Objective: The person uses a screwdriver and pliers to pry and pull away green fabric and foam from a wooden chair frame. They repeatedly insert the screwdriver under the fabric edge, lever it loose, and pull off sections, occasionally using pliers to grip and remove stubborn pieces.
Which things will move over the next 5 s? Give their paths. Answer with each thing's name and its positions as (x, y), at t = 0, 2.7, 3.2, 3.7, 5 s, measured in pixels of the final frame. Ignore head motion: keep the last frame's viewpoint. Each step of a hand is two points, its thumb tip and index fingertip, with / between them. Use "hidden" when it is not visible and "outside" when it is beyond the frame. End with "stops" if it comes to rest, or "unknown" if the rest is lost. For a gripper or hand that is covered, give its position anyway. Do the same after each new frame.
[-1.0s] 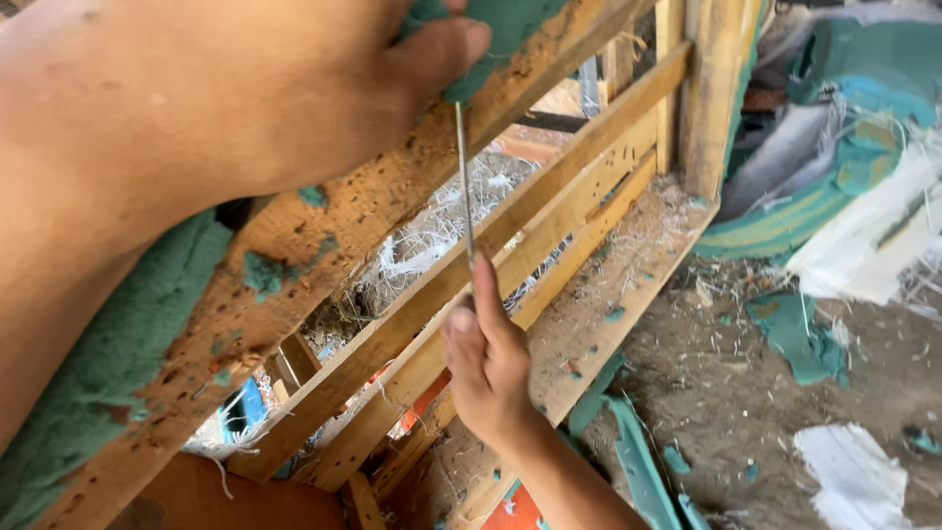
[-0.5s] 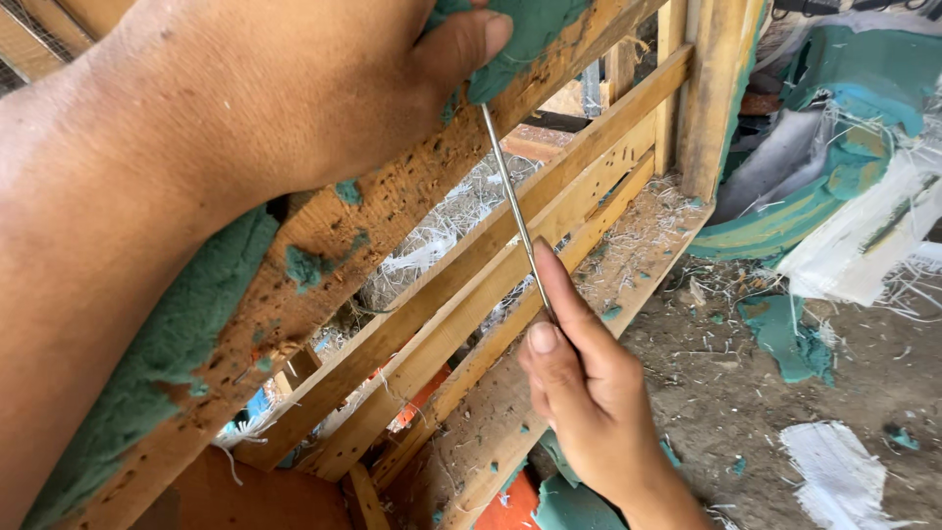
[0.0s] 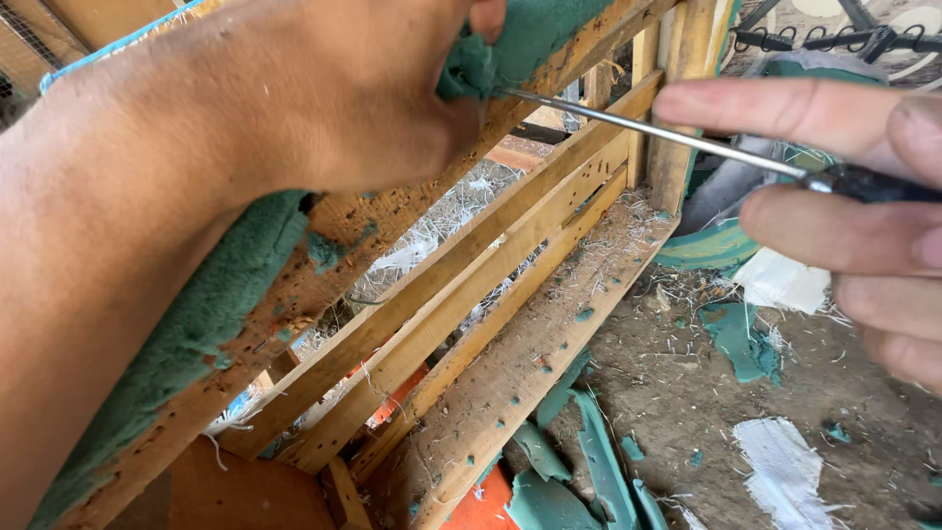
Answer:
black-handled screwdriver: (765, 163) (560, 241) (545, 222) (513, 211) (579, 271)
green foam padding strip: (493, 52) hidden hidden (523, 34) hidden
right hand: (881, 139)/(678, 115) (585, 315)/(588, 249) (559, 300)/(562, 234) (504, 271)/(527, 208) (586, 323)/(582, 271)

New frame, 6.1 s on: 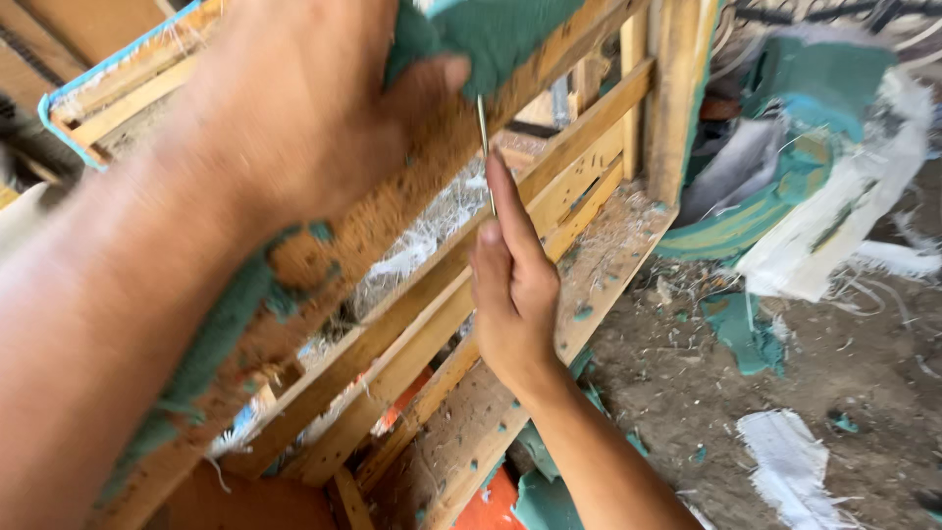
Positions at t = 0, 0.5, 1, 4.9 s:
black-handled screwdriver: (490, 191) (707, 176) (521, 257) (614, 261)
green foam padding strip: (471, 41) (448, 35) (406, 58) (504, 25)
left hand: (460, 69)/(424, 9) outside/(392, 2) (378, 9)/(362, 27) (463, 71)/(512, 15)
right hand: (481, 224)/(500, 155) (656, 117)/(583, 55) (525, 306)/(530, 249) (605, 285)/(588, 237)

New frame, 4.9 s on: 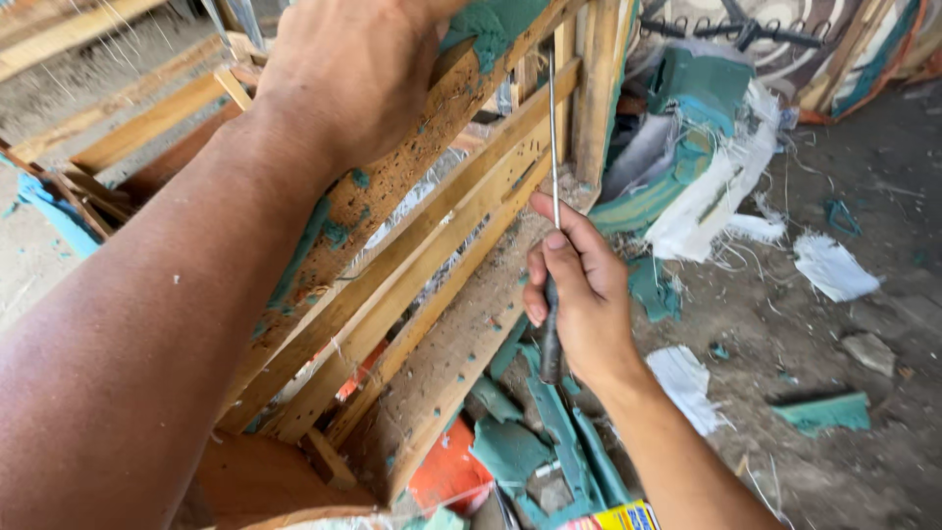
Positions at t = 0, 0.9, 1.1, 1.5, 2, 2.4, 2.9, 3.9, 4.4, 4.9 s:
black-handled screwdriver: (556, 221) outside (746, 462) (730, 358) (704, 109) (675, 110) (561, 156) (534, 251) (529, 251) (555, 224)
blue-handled needle-nose pliers: (505, 509) (505, 509) (505, 509) (505, 509) (505, 509) (505, 509) (505, 509) (505, 509) (524, 509) (518, 473)
green foam padding strip: (478, 24) (448, 53) stops
left hand: (438, 57)/(480, 14) (481, 143)/(446, 30) (479, 146)/(453, 38) (509, 192)/(476, 61) (498, 182)/(498, 81) (524, 145)/(507, 37) (477, 114)/outside (555, 468)/(545, 477) outside (515, 462)/(488, 460)
right hand: (551, 240)/(535, 203) outside (745, 473)/(710, 447) (747, 382)/(715, 363) (692, 155)/(675, 132) (668, 149)/(649, 125) (575, 192)/(551, 197) (555, 272)/(536, 277) (556, 279)/(532, 284) (576, 254)/(547, 260)

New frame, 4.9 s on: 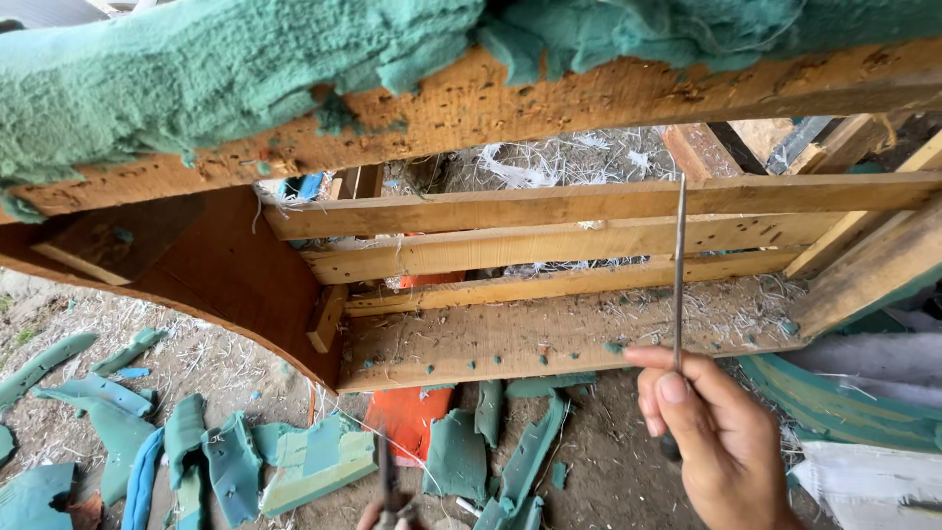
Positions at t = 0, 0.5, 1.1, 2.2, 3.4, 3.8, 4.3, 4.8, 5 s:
black-handled screwdriver: (679, 331) (746, 208) (723, 255) (653, 286) (861, 262) outside outside outside outside
blue-handled needle-nose pliers: (389, 493) (647, 298) (578, 227) (687, 419) (632, 267) (630, 241) (606, 253) (645, 253) (659, 247)
left hand: (453, 470)/(441, 443) (610, 328)/(591, 272) (605, 261)/(575, 192) (605, 377)/(575, 303) (658, 358)/(676, 313) (653, 345)/(694, 301) (649, 326)/(663, 309) (674, 335)/(709, 282) (679, 331)/(717, 258)
right hand: (666, 381)/(633, 354) (744, 264)/(699, 243) (724, 311)/(685, 288) (620, 365)/(586, 328) (843, 322)/(801, 301) outside outside outside/(927, 80) (939, 51)/(919, 69)

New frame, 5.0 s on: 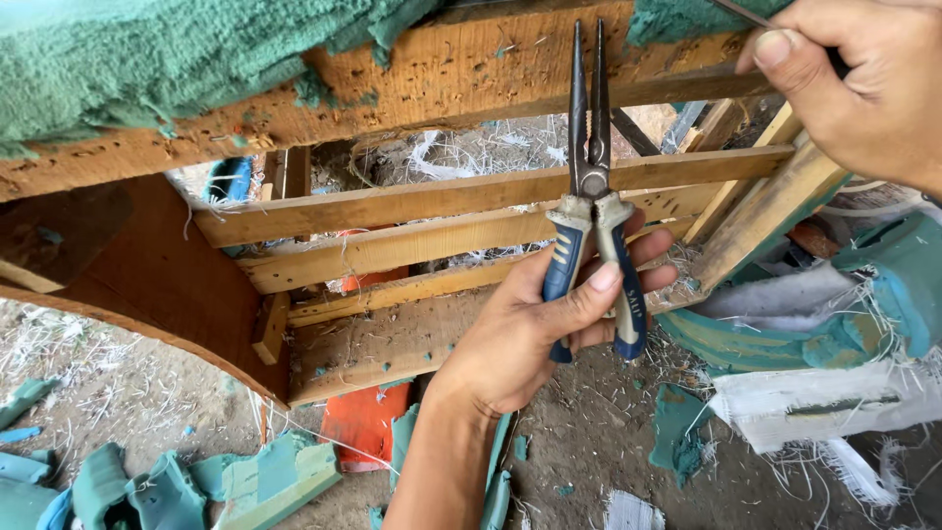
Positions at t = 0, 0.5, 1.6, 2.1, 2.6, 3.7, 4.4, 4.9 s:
black-handled screwdriver: (768, 25) (754, 22) (666, 86) (662, 95) (650, 97) (648, 103) (640, 104) (632, 105)
blue-handled needle-nose pliers: (592, 194) (591, 192) (475, 233) (453, 219) (418, 182) (502, 217) (474, 200) (470, 223)
left hand: (613, 274)/(634, 217) (611, 259)/(636, 210) (507, 298)/(502, 238) (487, 271)/(494, 256) (420, 214)/(394, 169) (537, 270)/(533, 226) (524, 228)/(501, 250) (511, 247)/(489, 207)
right hand: (766, 45)/(755, 61) (760, 39)/(751, 56) (666, 110)/(651, 126) (651, 114)/(636, 132) (643, 115)/(630, 133) (640, 124)/(622, 138) (632, 128)/(615, 140) (631, 136)/(613, 150)

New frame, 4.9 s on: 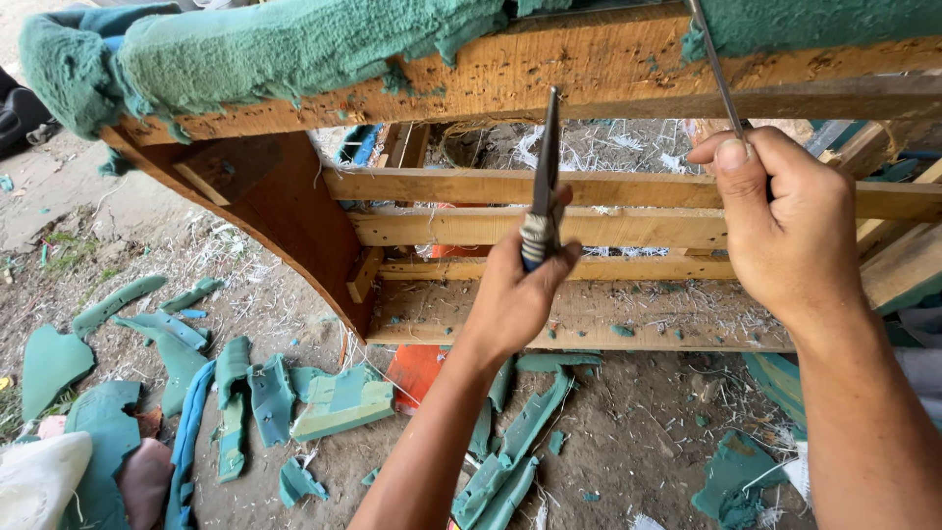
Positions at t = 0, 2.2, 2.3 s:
black-handled screwdriver: (732, 115) (764, 290) (752, 166)
blue-handled needle-nose pliers: (542, 213) (483, 352) (470, 328)
left hand: (576, 243)/(564, 201) (515, 345)/(523, 340) (508, 338)/(519, 324)
right hand: (721, 148)/(704, 161) (736, 195)/(713, 200) (733, 193)/(709, 200)

